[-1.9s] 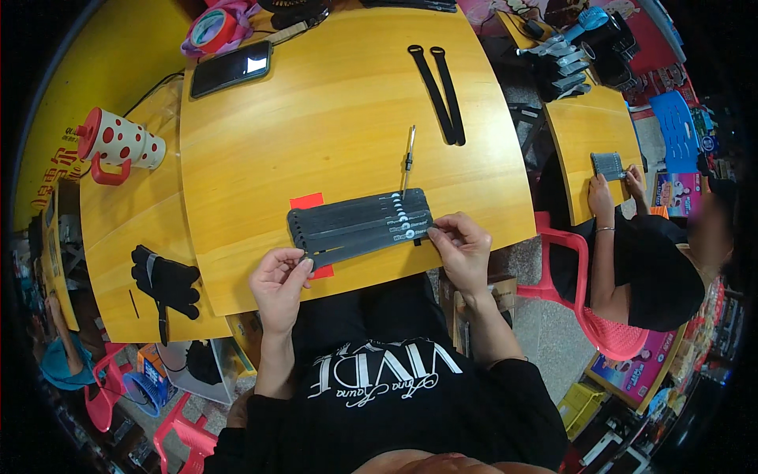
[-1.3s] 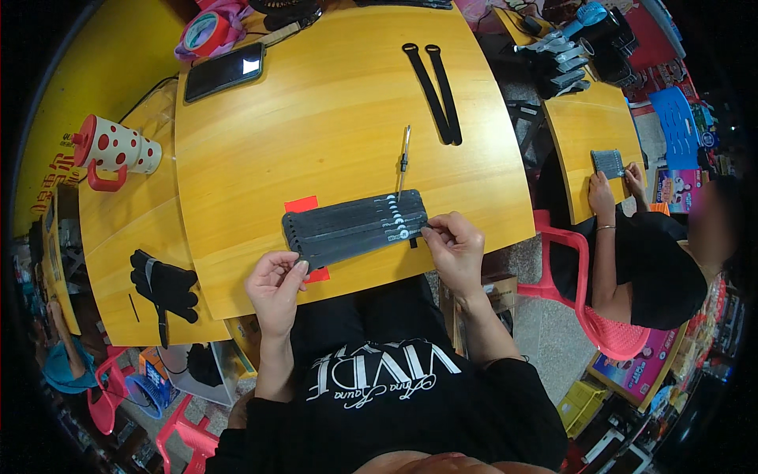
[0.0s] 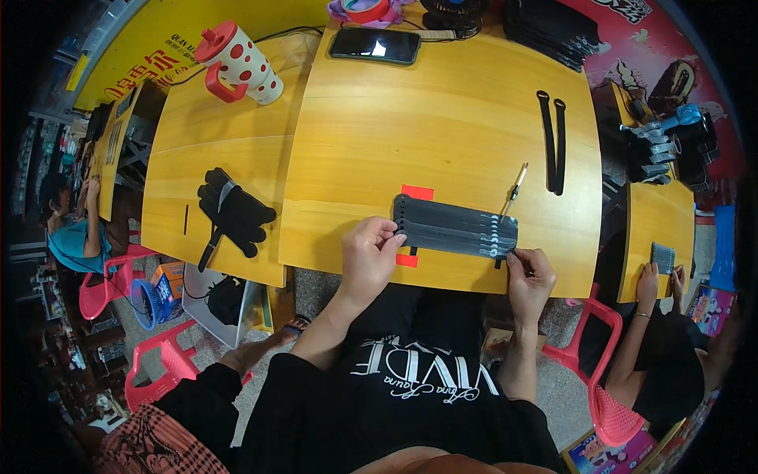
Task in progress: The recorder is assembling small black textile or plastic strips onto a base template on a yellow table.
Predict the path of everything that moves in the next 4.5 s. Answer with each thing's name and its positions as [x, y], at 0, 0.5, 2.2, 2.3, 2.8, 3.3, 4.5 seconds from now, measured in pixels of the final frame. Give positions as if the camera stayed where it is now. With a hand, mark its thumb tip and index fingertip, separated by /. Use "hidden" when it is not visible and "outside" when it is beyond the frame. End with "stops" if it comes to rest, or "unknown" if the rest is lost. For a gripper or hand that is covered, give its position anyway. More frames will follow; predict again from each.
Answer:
black cable tie strap with white logo: [550, 140] [550, 140] [517, 262] [517, 279] [498, 359] [603, 313] [445, 290]
black cable tie strap with white logo: [561, 146] [561, 146] [529, 265] [529, 283] [493, 366] [380, 373] [320, 193]
left hand: [401, 236]/[394, 232] [396, 247]/[393, 232] [532, 278]/[541, 284] [533, 315]/[543, 311] [471, 360]/[470, 358] [379, 336]/[355, 335] [396, 275]/[402, 287]
right hand: [513, 255]/[517, 254] [509, 257]/[513, 250] [526, 332]/[526, 328] [526, 336]/[529, 335] [485, 362]/[491, 342] [618, 311]/[615, 311] [497, 315]/[491, 311]

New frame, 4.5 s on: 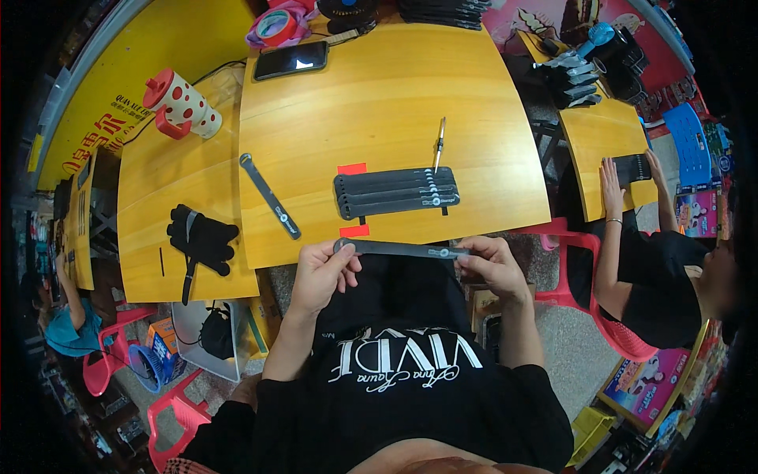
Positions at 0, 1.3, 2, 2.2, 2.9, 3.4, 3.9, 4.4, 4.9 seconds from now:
black cable tie strap with white logo: [400, 249] [401, 215] [398, 216] [401, 218] [402, 215] stops
black cable tie strap with white logo: [269, 197] [269, 197] [269, 197] [269, 197] [269, 197] [269, 197] [266, 198] [290, 233] [350, 254]
left hand: [351, 247]/[360, 258] [343, 229]/[342, 224] [344, 229]/[344, 224] [351, 228]/[348, 221] [350, 223]/[340, 217] [352, 222]/[342, 219] [288, 213]/[274, 205] [297, 253]/[283, 235] [368, 271]/[362, 246]
right hand: [460, 259]/[452, 257] [458, 208]/[464, 202] [458, 207]/[463, 201] [464, 206]/[467, 202] [465, 206]/[468, 202] [466, 206]/[468, 203] [452, 214]/[449, 203] [307, 290]/[301, 258] [397, 302]/[390, 290]

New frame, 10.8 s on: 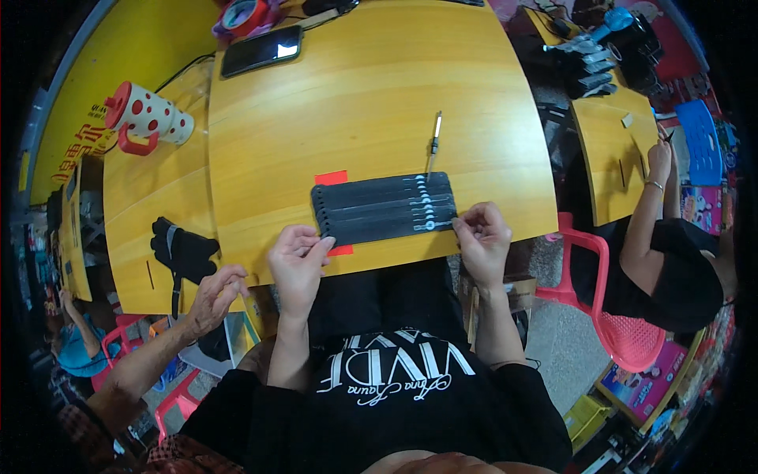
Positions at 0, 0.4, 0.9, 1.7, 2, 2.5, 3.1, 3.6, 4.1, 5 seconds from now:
left hand: [329, 238]/[317, 233] [331, 237]/[318, 233] [330, 234]/[319, 235] [361, 231]/[358, 200] [389, 260]/[366, 202] [339, 256]/[302, 208] [374, 236]/[365, 204] [390, 205]/[395, 196] [407, 187]/[415, 180] [358, 209]/[348, 170]
right hand: [458, 219]/[466, 221] [459, 220]/[468, 221] [461, 217]/[469, 222] [433, 217]/[439, 193] [396, 245]/[408, 205] [449, 227]/[464, 199] [427, 220]/[426, 197] [451, 218]/[458, 200] [448, 215]/[455, 199] [474, 194]/[485, 175]

